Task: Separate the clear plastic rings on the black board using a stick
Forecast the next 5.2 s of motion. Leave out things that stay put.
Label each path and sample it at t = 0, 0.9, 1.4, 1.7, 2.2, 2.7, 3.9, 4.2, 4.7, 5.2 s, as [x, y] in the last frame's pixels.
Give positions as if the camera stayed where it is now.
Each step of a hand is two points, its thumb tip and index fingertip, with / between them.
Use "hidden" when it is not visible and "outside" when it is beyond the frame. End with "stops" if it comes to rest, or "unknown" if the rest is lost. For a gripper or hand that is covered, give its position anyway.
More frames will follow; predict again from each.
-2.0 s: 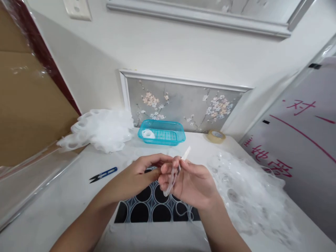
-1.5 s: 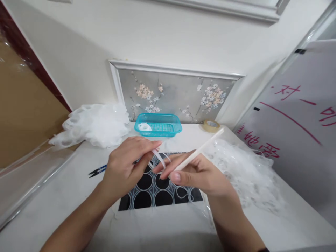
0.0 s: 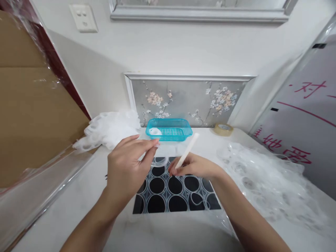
white flat stick: [185, 154] [167, 183] [167, 183] [167, 183] [167, 183] [167, 183] [167, 183] [167, 183] [172, 176] [253, 170]
bunch of clear plastic rings: [162, 154] [171, 167] [169, 160] [171, 170] [175, 169] [177, 174] [154, 134] hidden hidden hidden
clear plastic sheet with ring cutouts: [173, 188] [173, 188] [173, 188] [173, 188] [173, 188] [173, 188] [173, 188] [173, 188] [173, 188] [175, 179]
left hand: [156, 144]/[160, 144] [168, 156]/[180, 156] [162, 148]/[171, 148] [170, 159]/[179, 156] [170, 161]/[174, 169] [171, 166]/[174, 176] [148, 170]/[149, 174] [148, 169]/[147, 175] [147, 168]/[148, 170] [219, 215]/[233, 209]
right hand: [173, 176]/[170, 176] [175, 164]/[165, 177] [168, 170]/[167, 175] [176, 166]/[167, 171] [189, 158]/[186, 165] [189, 158]/[190, 162] [154, 133]/[153, 135] [151, 138]/[155, 140] [173, 176]/[172, 178] [250, 167]/[248, 163]

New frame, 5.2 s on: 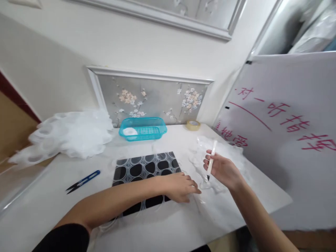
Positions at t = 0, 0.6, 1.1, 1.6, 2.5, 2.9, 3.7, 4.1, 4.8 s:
white flat stick: [212, 159] [203, 183] [199, 194] [175, 143] [227, 134] [332, 134] hidden hidden [162, 161]
clear plastic sheet with ring cutouts: [150, 178] [149, 187] [149, 189] [163, 120] [145, 161] [146, 224] [150, 174] [149, 177] [147, 185]
left hand: [189, 202]/[200, 194] [163, 188]/[171, 183] [188, 167]/[183, 171] [174, 69]/[175, 78] [60, 104]/[78, 84] [6, 213]/[32, 185] [131, 137]/[131, 138] [123, 129]/[123, 129] [117, 185]/[120, 182]
right hand: [209, 157]/[208, 153] [193, 174]/[187, 171] [188, 188]/[184, 180] [162, 149]/[175, 133] [210, 137]/[205, 141] [291, 140]/[264, 146] [173, 135]/[174, 137] [175, 135]/[176, 136] [151, 162]/[149, 166]

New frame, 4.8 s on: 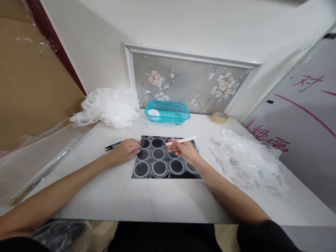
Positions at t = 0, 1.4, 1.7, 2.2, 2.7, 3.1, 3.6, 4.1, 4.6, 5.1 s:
white flat stick: [182, 140] [155, 162] [156, 149] [175, 152] [176, 151] [165, 165] [192, 152] [189, 152] [189, 152] [182, 170]
left hand: [140, 151]/[142, 150] [143, 167]/[143, 147] [142, 169]/[141, 145] [159, 166]/[157, 147] [160, 166]/[159, 147] [158, 172]/[158, 146] [165, 182]/[171, 162] [166, 185]/[172, 163] unknown
right hand: [171, 138]/[168, 142] [143, 162]/[141, 164] [155, 144]/[151, 142] [160, 156]/[162, 160] [160, 156]/[162, 159] [162, 154]/[161, 155] [178, 152]/[181, 157] [175, 154]/[178, 158] [176, 154]/[179, 158] [175, 160]/[173, 161]

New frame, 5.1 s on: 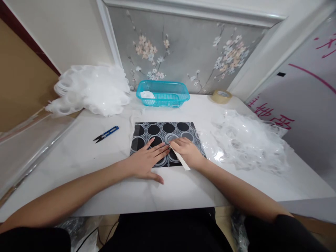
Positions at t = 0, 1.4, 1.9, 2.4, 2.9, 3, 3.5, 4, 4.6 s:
white flat stick: [181, 158] [193, 153] [224, 135] [213, 134] [199, 142] [207, 129] [214, 135] stops
left hand: [164, 183]/[172, 151] [185, 179]/[188, 147] [198, 167]/[197, 146] [200, 167]/[200, 143] [200, 172]/[201, 143] [199, 171]/[201, 144] [200, 170]/[199, 144] [200, 165]/[198, 142] [199, 165]/[199, 142]
right hand: [173, 148]/[171, 150] [188, 145]/[184, 146] [210, 131]/[211, 136] [203, 134]/[202, 135] [202, 138]/[199, 137] [213, 129]/[208, 125] [205, 134]/[204, 138] [202, 135]/[202, 138] [203, 134]/[201, 137]

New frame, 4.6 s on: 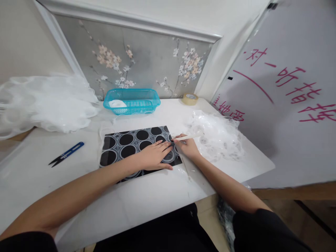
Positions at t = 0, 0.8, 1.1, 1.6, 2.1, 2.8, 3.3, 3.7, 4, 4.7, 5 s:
white flat stick: [184, 138] [185, 131] [171, 142] [172, 148] [207, 112] [168, 136] [172, 139] [160, 142] [160, 138] [156, 146] [161, 137]
bunch of clear plastic rings: hidden hidden hidden hidden [187, 122] [152, 152] [155, 151] [152, 160] hidden hidden hidden
left hand: [173, 170]/[173, 147] [167, 179]/[165, 155] [164, 182]/[164, 156] [164, 184]/[164, 156] [160, 186]/[162, 160] [145, 172]/[147, 160] [147, 155]/[148, 156] [144, 145]/[145, 143] [141, 169]/[143, 158] [142, 174]/[144, 160] [142, 174]/[144, 161]
right hand: [175, 139]/[174, 141] [176, 132]/[179, 137] [161, 145]/[162, 148] [161, 149]/[159, 151] [187, 113]/[187, 115] [156, 140]/[155, 142] [161, 146]/[163, 146] [155, 144]/[156, 146] [148, 143]/[148, 141] [144, 155]/[141, 155] [156, 140]/[156, 140]

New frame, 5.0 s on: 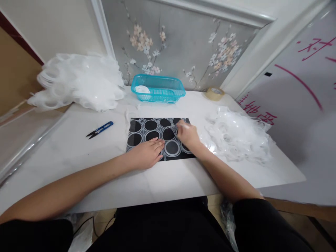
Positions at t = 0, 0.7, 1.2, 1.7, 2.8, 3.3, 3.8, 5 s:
white flat stick: [184, 125] [190, 126] [170, 132] [181, 159] [167, 131] [166, 135] [197, 113] [142, 162]
bunch of clear plastic rings: hidden [183, 134] [154, 151] [152, 165] hidden hidden [178, 123] [134, 145]
left hand: [163, 157]/[165, 146] [152, 165]/[157, 154] [154, 148]/[160, 142] [143, 162]/[140, 160] [152, 159]/[152, 152] [152, 160]/[152, 152] [149, 164]/[151, 155] [141, 172]/[141, 163]
right hand: [179, 128]/[180, 128] [191, 122]/[191, 123] [177, 136]/[178, 142] [188, 206]/[190, 200] [151, 141]/[149, 140] [151, 145]/[148, 145] [180, 112]/[180, 114] [132, 157]/[130, 157]

